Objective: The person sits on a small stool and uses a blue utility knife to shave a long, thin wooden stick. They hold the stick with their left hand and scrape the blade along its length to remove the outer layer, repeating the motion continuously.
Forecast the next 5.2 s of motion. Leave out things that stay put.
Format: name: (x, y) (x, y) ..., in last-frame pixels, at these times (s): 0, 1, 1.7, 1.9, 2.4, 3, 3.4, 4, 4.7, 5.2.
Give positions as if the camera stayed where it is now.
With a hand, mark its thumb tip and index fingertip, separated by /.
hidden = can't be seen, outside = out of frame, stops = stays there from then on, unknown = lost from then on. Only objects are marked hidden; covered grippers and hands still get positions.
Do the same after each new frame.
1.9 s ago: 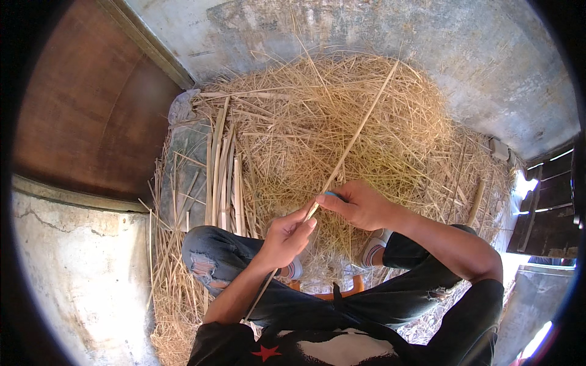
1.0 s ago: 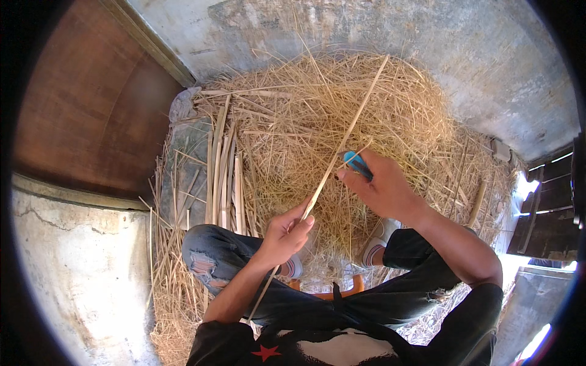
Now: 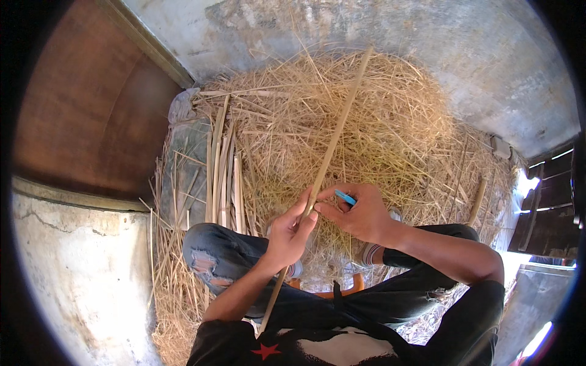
blue utility knife: (348, 199) (330, 207) (327, 217) (326, 223) (333, 229) (332, 226) (329, 226) (333, 227) (327, 221) (332, 227)
left hand: (313, 217)/(307, 189) (305, 213)/(304, 187) (317, 225)/(314, 193) (317, 225)/(314, 195) (315, 225)/(320, 202) (310, 222)/(320, 204) (313, 222)/(317, 199) (314, 224)/(322, 201) (310, 216)/(318, 199) (316, 228)/(322, 197)
right hand: (322, 208)/(325, 199) (320, 224)/(326, 210) (321, 226)/(326, 212) (318, 233)/(321, 226) (314, 234)/(325, 241) (314, 232)/(315, 238) (310, 231)/(313, 236) (314, 232)/(332, 240) (308, 223)/(310, 232) (316, 234)/(332, 242)

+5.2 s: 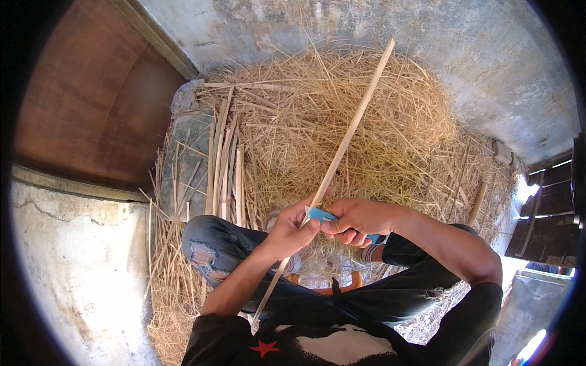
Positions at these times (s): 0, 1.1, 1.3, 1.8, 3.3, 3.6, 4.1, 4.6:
left hand: (320, 222)/(326, 191) (317, 216)/(328, 199) (314, 210)/(324, 195) (313, 208)/(325, 196) (320, 212)/(315, 183) (321, 219)/(314, 185) (322, 215)/(316, 185) (314, 209)/(311, 189)
right hand: (320, 229)/(335, 237) (315, 228)/(327, 235) (312, 218)/(310, 221) (311, 218)/(311, 216) (316, 223)/(333, 232) (318, 228)/(336, 234) (319, 229)/(337, 236) (314, 219)/(325, 230)

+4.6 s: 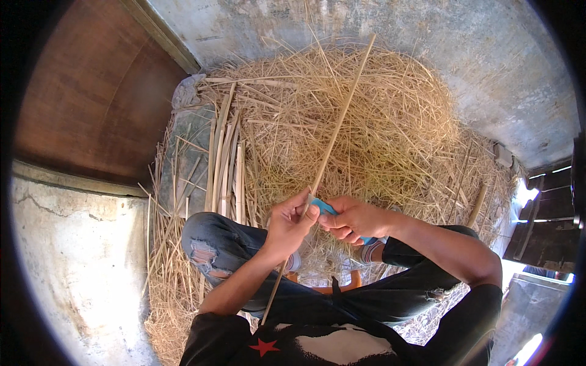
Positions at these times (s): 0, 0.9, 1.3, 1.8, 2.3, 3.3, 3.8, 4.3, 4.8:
blue utility knife: (335, 215) (337, 213) (339, 217) (340, 220) (339, 218) (338, 194) (362, 156) (332, 198) (375, 161)
left hand: (316, 208)/(314, 187) (321, 212)/(314, 188) (324, 220)/(316, 189) (323, 221)/(321, 195) (324, 217)/(323, 195) (319, 222)/(324, 196) (309, 220)/(319, 193) (313, 222)/(327, 198) (309, 215)/(327, 198)
right hand: (317, 219)/(327, 229) (319, 218)/(328, 230) (326, 225)/(342, 232) (326, 231)/(341, 237) (323, 228)/(336, 234) (336, 203)/(349, 202) (350, 171)/(364, 174) (340, 197)/(353, 192) (363, 168)/(371, 164)

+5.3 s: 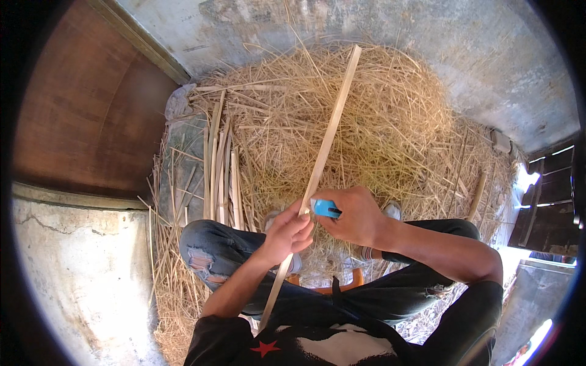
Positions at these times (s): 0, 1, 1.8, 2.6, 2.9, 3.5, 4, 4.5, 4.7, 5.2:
blue utility knife: (331, 210) (329, 203) (317, 209) (334, 214) (332, 224) (322, 215) (327, 223) (328, 218) (333, 222) (319, 214)
left hand: (307, 213)/(318, 209) (306, 218)/(317, 195) (312, 211)/(317, 200) (308, 218)/(312, 205) (314, 223)/(315, 198) (308, 209)/(309, 208) (313, 220)/(312, 199) (314, 215)/(312, 199) (316, 221)/(314, 200) (307, 211)/(305, 199)
right hand: (319, 212)/(317, 201) (322, 214)/(321, 196) (320, 216)/(329, 202) (325, 221)/(330, 225) (321, 234)/(330, 240) (309, 222)/(315, 228) (314, 230)/(327, 238) (312, 224)/(324, 230) (318, 230)/(332, 236) (306, 218)/(320, 231)

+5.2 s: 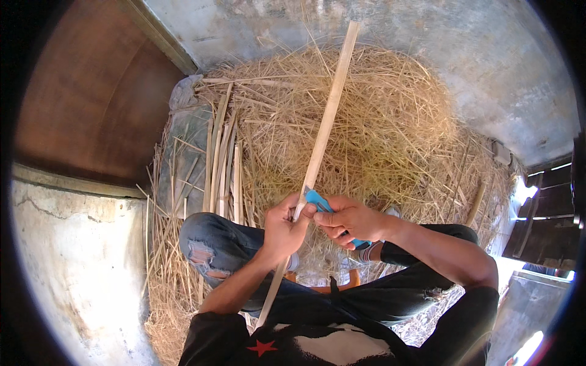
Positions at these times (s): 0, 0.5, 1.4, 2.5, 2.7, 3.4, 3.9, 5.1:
blue utility knife: (328, 211) (336, 220) (337, 221) (336, 225) (330, 216) (331, 225) (339, 224) (333, 216)
left hand: (314, 208)/(311, 196) (320, 218)/(313, 209) (324, 222)/(317, 212) (324, 227)/(321, 211) (320, 215)/(315, 206) (320, 224)/(317, 210) (328, 225)/(325, 203) (320, 214)/(316, 206)
right hand: (315, 215)/(328, 228) (323, 228)/(335, 236) (326, 231)/(338, 237) (322, 236)/(340, 241) (316, 230)/(319, 229) (319, 239)/(324, 239) (324, 242)/(340, 242) (318, 235)/(318, 228)

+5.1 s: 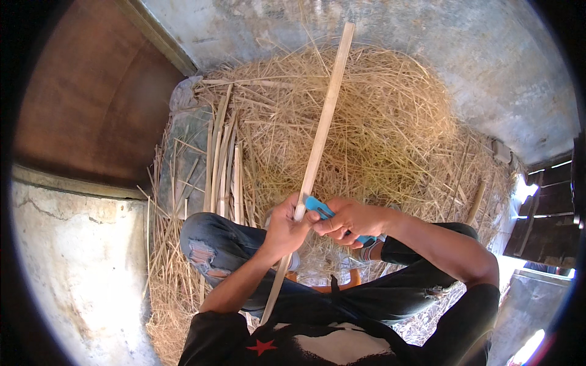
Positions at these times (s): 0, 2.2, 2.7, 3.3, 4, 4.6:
long thin wooden stick: (309, 178) (309, 179) (318, 185) (315, 183) (324, 180) (315, 180)
blue utility knife: (331, 216) (331, 216) (333, 221) (333, 218) (347, 175) (343, 186)
left hand: (318, 214)/(314, 205) (317, 213)/(313, 207) (320, 220)/(320, 206) (319, 211)/(321, 206) (321, 217)/(327, 197) (313, 209)/(319, 187)
right hand: (316, 234)/(316, 227) (314, 226)/(324, 227) (316, 230)/(330, 234) (314, 222)/(328, 235) (323, 194)/(330, 173) (331, 193)/(340, 188)

